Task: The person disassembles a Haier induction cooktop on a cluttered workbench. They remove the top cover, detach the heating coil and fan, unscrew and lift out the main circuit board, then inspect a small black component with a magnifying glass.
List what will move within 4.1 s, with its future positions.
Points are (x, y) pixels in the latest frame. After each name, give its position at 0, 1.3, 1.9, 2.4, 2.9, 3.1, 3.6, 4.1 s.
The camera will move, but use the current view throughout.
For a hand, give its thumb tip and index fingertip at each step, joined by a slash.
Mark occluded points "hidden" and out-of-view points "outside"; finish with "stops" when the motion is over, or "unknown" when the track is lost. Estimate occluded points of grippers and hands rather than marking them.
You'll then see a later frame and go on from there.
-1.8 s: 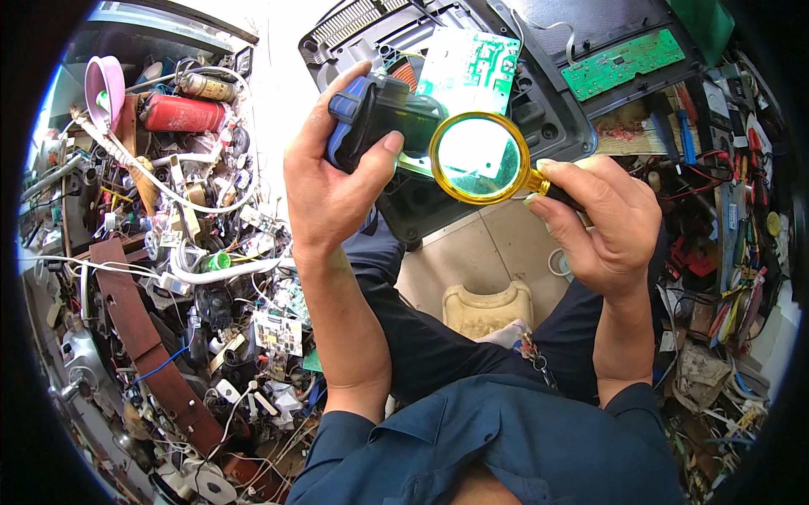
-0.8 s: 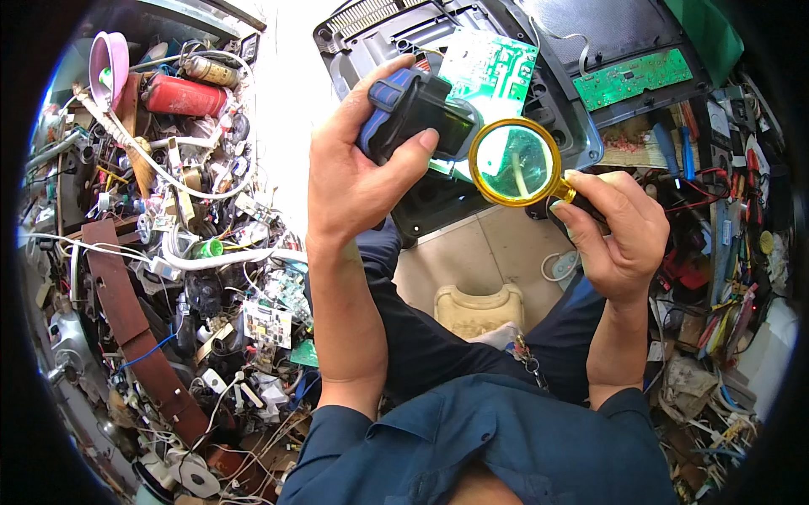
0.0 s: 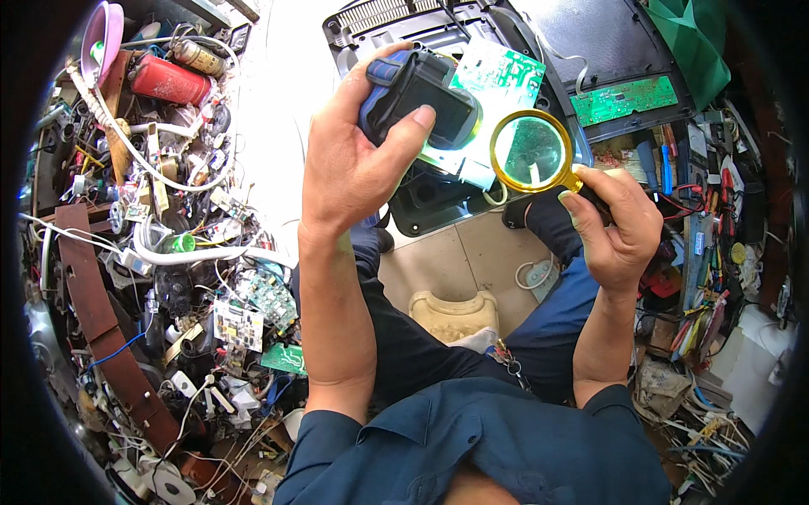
black headlamp with blue strap: (418, 100) (393, 105) stops
gold-rimmed magnifying glass: (533, 153) (491, 152) (491, 144) (490, 140) stops
left hand: (425, 113)/(412, 57) (409, 120)/(392, 56) (408, 115)/(391, 53) (409, 114)/(391, 50) (407, 115)/(390, 49) stops
right hand: (566, 197)/(580, 169) (536, 189)/(545, 160) (536, 183)/(547, 153) (535, 178)/(545, 147) (536, 175)/(547, 144) (536, 173)/(547, 142) (536, 173)/(546, 142) (542, 177)/(548, 144)

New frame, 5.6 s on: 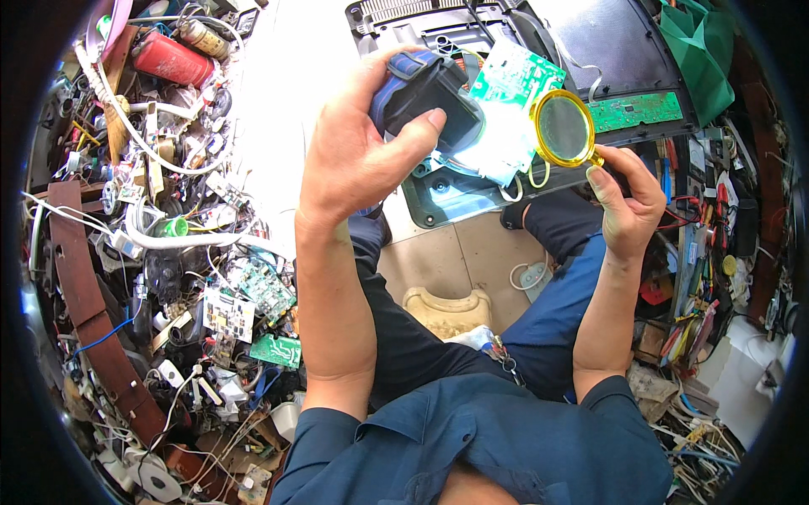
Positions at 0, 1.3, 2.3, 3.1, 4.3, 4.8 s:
black headlamp with blue strap: (425, 97) (440, 104) (428, 97) (429, 95) (411, 91) (434, 84)
gold-rimmed magnifying glass: (564, 130) (515, 165) (512, 165) (513, 167) (498, 154) (523, 141)
left hand: (437, 117)/(423, 59) (453, 127)/(451, 59) (440, 120)/(435, 52) (442, 118)/(435, 53) (423, 109)/(412, 48) (444, 104)/(433, 45)
right hand: (588, 173)/(597, 150) (556, 197)/(566, 169) (554, 197)/(564, 169) (553, 197)/(565, 170) (541, 186)/(550, 157) (561, 176)/(569, 146)

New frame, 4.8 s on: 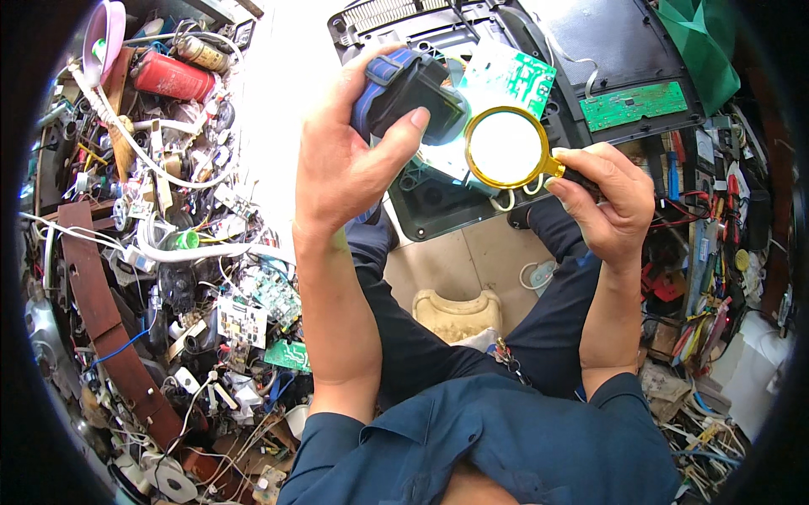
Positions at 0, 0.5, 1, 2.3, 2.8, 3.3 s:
black headlamp with blue strap: (408, 97) (435, 90) (443, 89) (457, 63) (463, 59) (464, 57)
gold-rimmed magnifying glass: (509, 148) (532, 142) (538, 144) (551, 121) stops
left hand: (420, 118)/(404, 56) (447, 110)/(427, 43) (455, 109)/(431, 42) (471, 87)/(445, 20) (476, 83)/(451, 16) (477, 80)/(454, 14)
right hand: (552, 183)/(559, 151) (570, 179)/(580, 149) (575, 181)/(587, 150) (586, 162)/(596, 131) stops

